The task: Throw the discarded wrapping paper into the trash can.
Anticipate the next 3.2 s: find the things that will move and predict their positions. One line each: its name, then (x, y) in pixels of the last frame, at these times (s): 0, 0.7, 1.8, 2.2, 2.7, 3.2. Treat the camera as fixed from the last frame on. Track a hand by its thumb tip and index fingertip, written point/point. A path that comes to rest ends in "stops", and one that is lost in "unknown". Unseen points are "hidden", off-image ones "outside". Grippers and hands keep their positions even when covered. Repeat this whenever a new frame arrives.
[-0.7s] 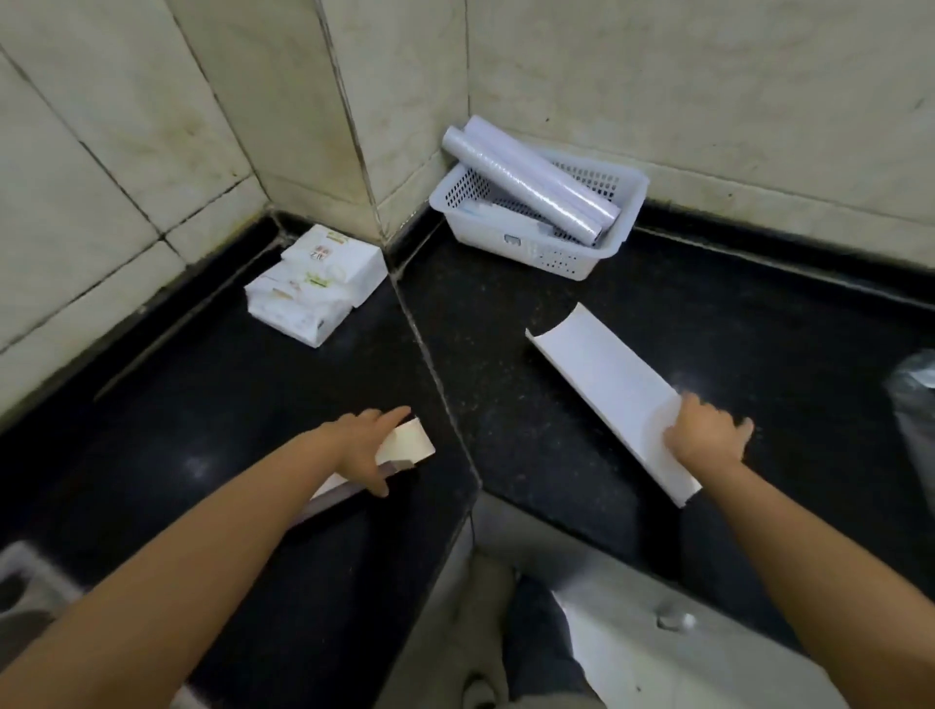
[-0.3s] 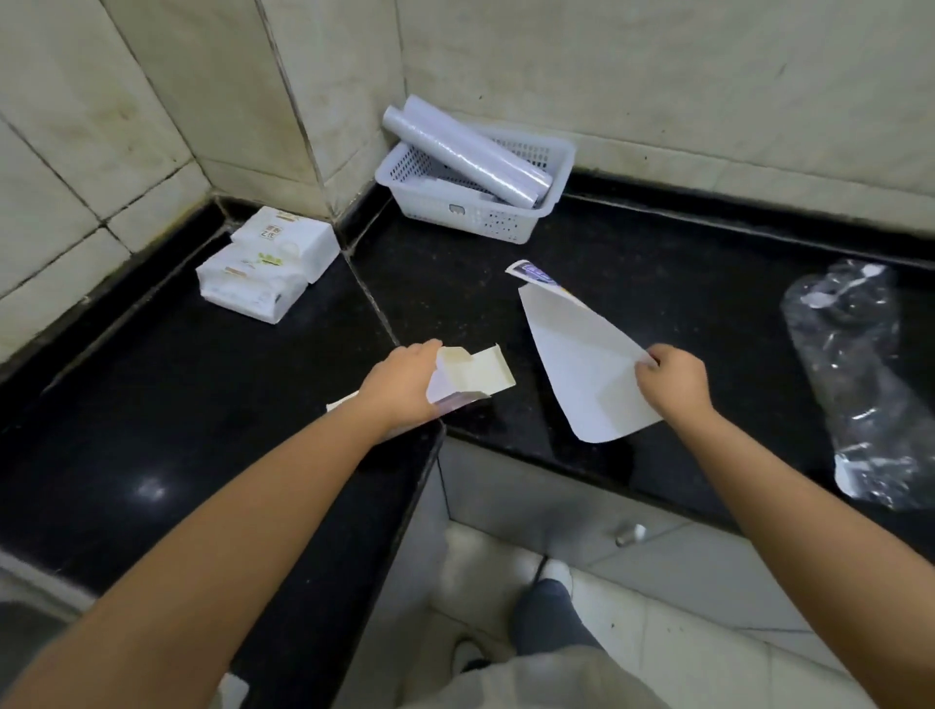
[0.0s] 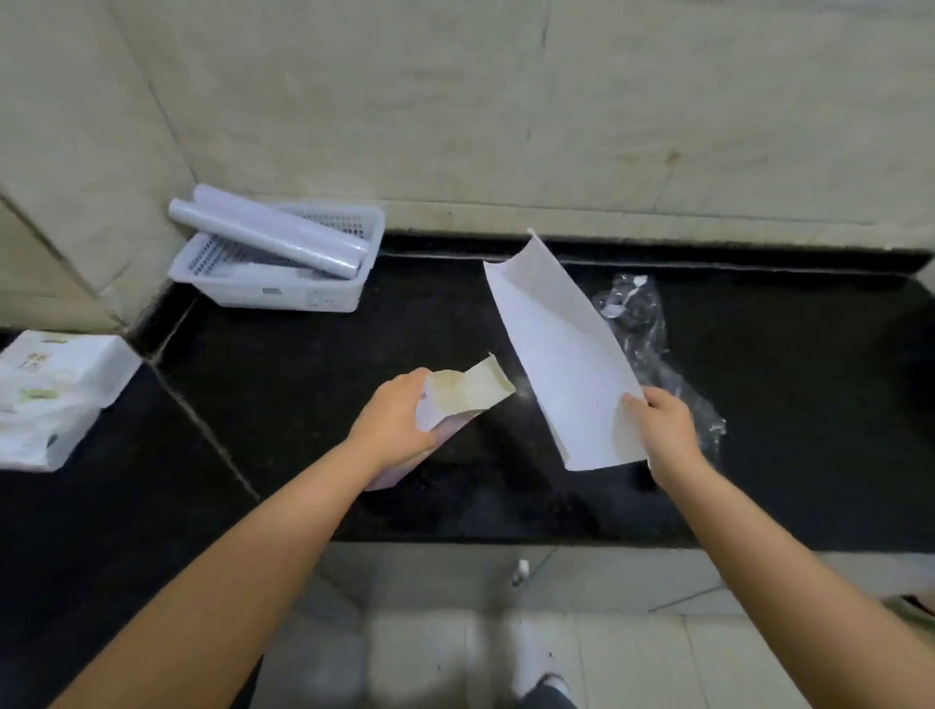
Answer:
small open cardboard box: (438, 417) (676, 299) outside hidden hidden outside
white wrapping paper sheet: (567, 358) (738, 372) hidden hidden hidden outside
clear plastic wrapper: (657, 365) (657, 365) outside hidden hidden hidden
left hand: (451, 427)/(437, 392) (700, 310)/(681, 284) outside unknown
right hand: (628, 401)/(618, 416) (810, 367)/(820, 329) unknown

